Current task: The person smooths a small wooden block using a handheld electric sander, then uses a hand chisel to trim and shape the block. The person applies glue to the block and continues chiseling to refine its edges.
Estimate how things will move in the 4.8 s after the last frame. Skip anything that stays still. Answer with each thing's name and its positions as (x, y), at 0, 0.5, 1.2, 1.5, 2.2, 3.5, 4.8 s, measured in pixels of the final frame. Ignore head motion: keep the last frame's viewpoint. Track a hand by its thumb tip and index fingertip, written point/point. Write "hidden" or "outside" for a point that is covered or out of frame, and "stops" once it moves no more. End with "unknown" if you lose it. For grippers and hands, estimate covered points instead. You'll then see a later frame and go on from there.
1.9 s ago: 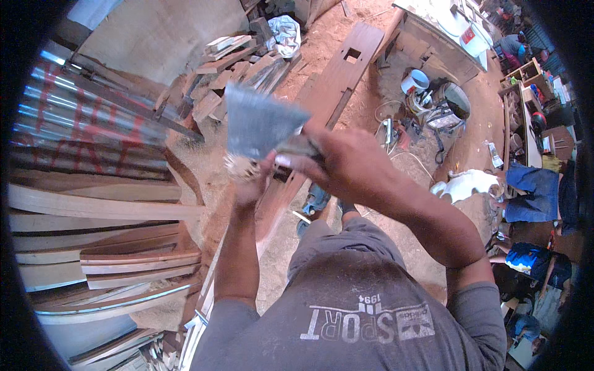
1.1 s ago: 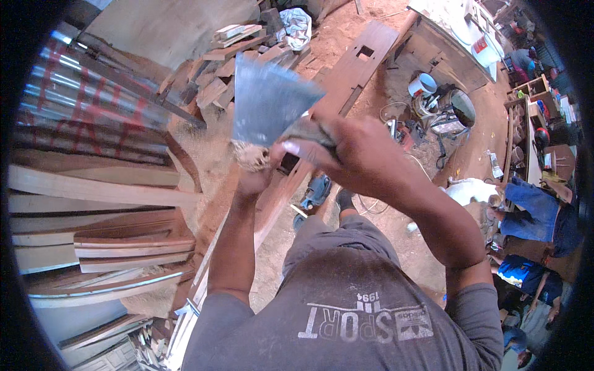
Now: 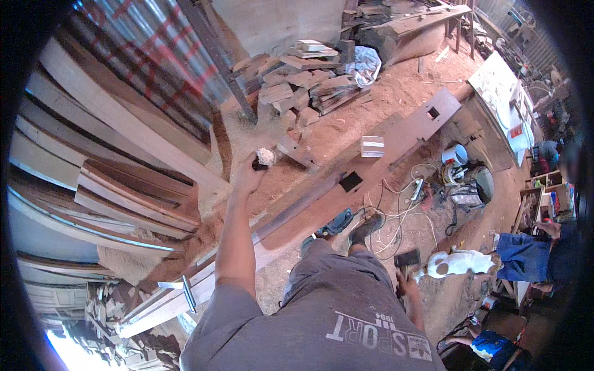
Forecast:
hatchet with wooden handle: (407, 269) (403, 271) (400, 273) (400, 286) (400, 256) (386, 154) (377, 155)
chisel with frayed wooden handle: (263, 160) (257, 165) (273, 190) stops
small wooden block: (373, 147) (373, 147) (362, 149) (355, 169) (361, 176) (352, 180) (350, 179)
left hand: (268, 167)/(262, 152) (261, 175)/(255, 162) (357, 162)/(347, 140) (343, 188)/(331, 168) (345, 195)/(336, 172) (352, 194)/(336, 175) (355, 192)/(338, 172)
right hand: (397, 272)/(398, 282) (384, 307)/(384, 317) (392, 272)/(394, 284) (390, 285)/(396, 293) (393, 257)/(396, 267) (369, 170)/(377, 170) (364, 171)/(370, 170)

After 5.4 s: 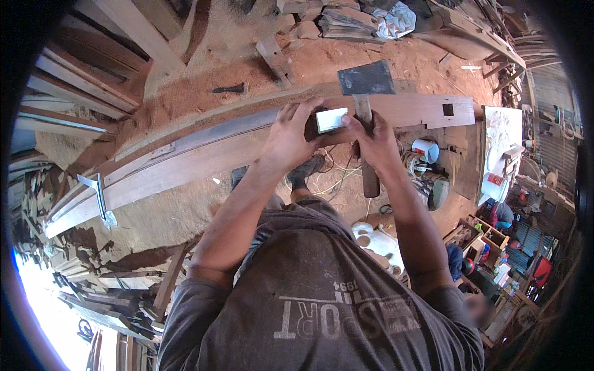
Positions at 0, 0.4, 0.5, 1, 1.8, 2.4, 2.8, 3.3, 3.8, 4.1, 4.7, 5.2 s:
hatchet with wooden handle: (364, 106) (360, 103) (359, 102) (389, 100) (387, 98) (385, 98) (385, 99) (392, 105) (393, 104) (393, 106) (404, 109) (362, 126)
small wooden block: (331, 120) (325, 118) (324, 117) (321, 122) (324, 126) (316, 130) (315, 133) (324, 137) (327, 136) (327, 138) (331, 124) (329, 122)
left hand: (321, 138)/(317, 99) (314, 132)/(327, 103) (313, 131)/(326, 103) (316, 134)/(321, 106) (316, 140)/(323, 110) (310, 143)/(315, 115) (308, 145)/(312, 117) (314, 153)/(322, 123) (315, 155)/(326, 120) (315, 156)/(326, 122) (324, 140)/(315, 100) (333, 138)/(305, 93)
right hand: (345, 118)/(352, 121) (340, 117)/(344, 118) (340, 116)/(343, 116) (377, 105)/(373, 110) (379, 99)/(376, 105) (376, 102)/(376, 110) (375, 102)/(374, 109) (379, 109)/(378, 115) (382, 107)/(379, 113) (383, 107)/(380, 114) (386, 115)/(390, 116) (353, 145)/(365, 129)

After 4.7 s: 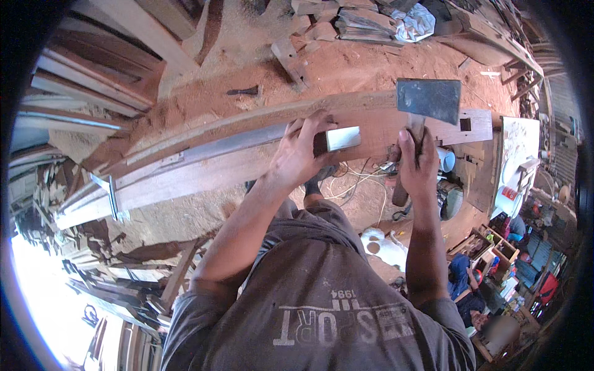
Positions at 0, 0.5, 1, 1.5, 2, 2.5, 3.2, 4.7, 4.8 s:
hatchet with wooden handle: (418, 125) (367, 158) (360, 162) (358, 161) (407, 167) (395, 159) (427, 144) (428, 152) (428, 152)
small wooden block: (342, 139) (339, 136) (335, 138) (322, 138) (335, 132) (302, 109) (304, 146) (440, 234) (449, 227)
left hand: (334, 155)/(325, 113) (342, 154)/(315, 106) (338, 153)/(313, 106) (334, 151)/(314, 106) (334, 148)/(329, 121) (317, 132)/(302, 109) (291, 159)/(301, 135) (438, 246)/(441, 220) (447, 240)/(448, 216)
right hand: (399, 132)/(403, 132) (361, 166)/(374, 148) (354, 163)/(365, 149) (353, 164)/(364, 148) (389, 152)/(380, 162) (372, 150)/(356, 160) (415, 129)/(417, 141) (364, 235)/(357, 235) (368, 233)/(361, 235)

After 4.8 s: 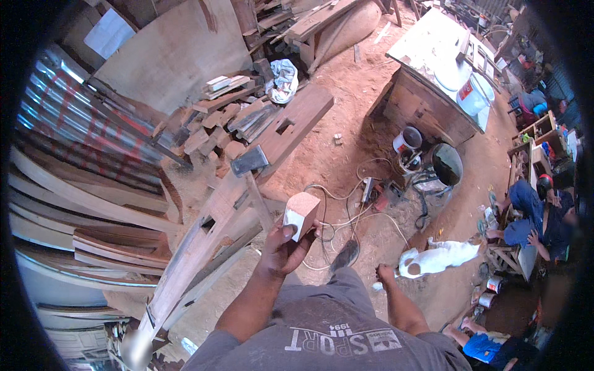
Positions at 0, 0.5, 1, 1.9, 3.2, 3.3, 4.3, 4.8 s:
hatchet with wooden handle: (253, 184) (253, 184) (253, 184) (206, 230) (189, 257) stops
small wooden block: (300, 216) (323, 177) (322, 171) (224, 321) (261, 312) (262, 309) (287, 114) (276, 116)
left hand: (288, 230)/(305, 206) (329, 191)/(317, 167) (335, 184)/(308, 164) (228, 319)/(220, 321) (263, 310)/(259, 312) (264, 308)/(260, 309) (293, 119)/(277, 107) (284, 120)/(268, 108)
right hand: (380, 264)/(376, 270) (388, 241)/(386, 247) (387, 215)/(386, 221) (234, 231)/(223, 217) (314, 263)/(318, 258) (321, 259)/(325, 254) (407, 184)/(409, 188) (480, 88)/(482, 89)

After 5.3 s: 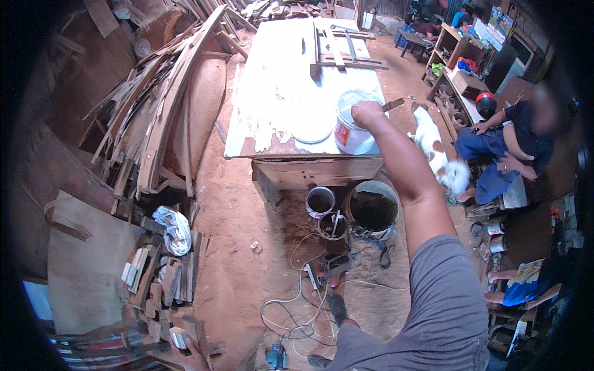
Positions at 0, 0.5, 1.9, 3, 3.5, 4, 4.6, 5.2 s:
small wooden block: (179, 339) (178, 339) (218, 368) outside outside outside outside outside
flat wooden glue stick: (387, 107) (388, 109) (271, 359) outside outside outside outside outside
left hand: (185, 338)/(169, 335) (183, 340)/(167, 338) outside/(206, 368) outside outside outside outside outside
right hand: (358, 118)/(359, 117) (353, 123)/(358, 118) (287, 368)/(275, 358) outside outside outside outside outside

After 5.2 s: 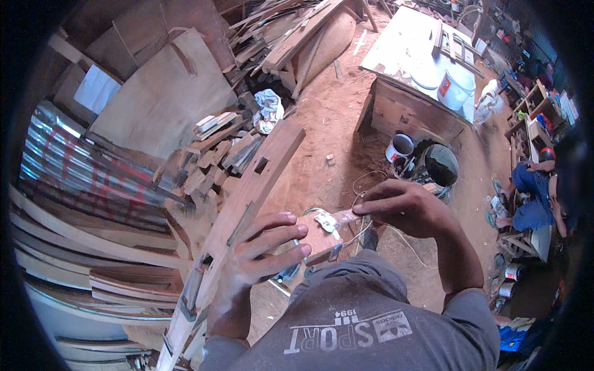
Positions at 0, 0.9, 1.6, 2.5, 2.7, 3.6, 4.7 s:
small wooden block: (316, 237) (308, 234) (314, 243) (301, 210) (303, 208) (307, 208) (296, 215)
flat wooden glue stick: (352, 214) (352, 221) (348, 224) (364, 179) (348, 173) (364, 180) (354, 190)
left hand: (298, 256)/(312, 247) (296, 256)/(298, 236) (300, 258)/(301, 242) (279, 212)/(294, 208) (282, 212)/(297, 208) (286, 209)/(303, 209) (276, 213)/(292, 207)
right hand: (375, 222)/(357, 210) (378, 225)/(357, 213) (372, 228)/(352, 219) (374, 200)/(348, 193) (355, 193)/(332, 183) (370, 197)/(355, 195) (361, 200)/(343, 208)

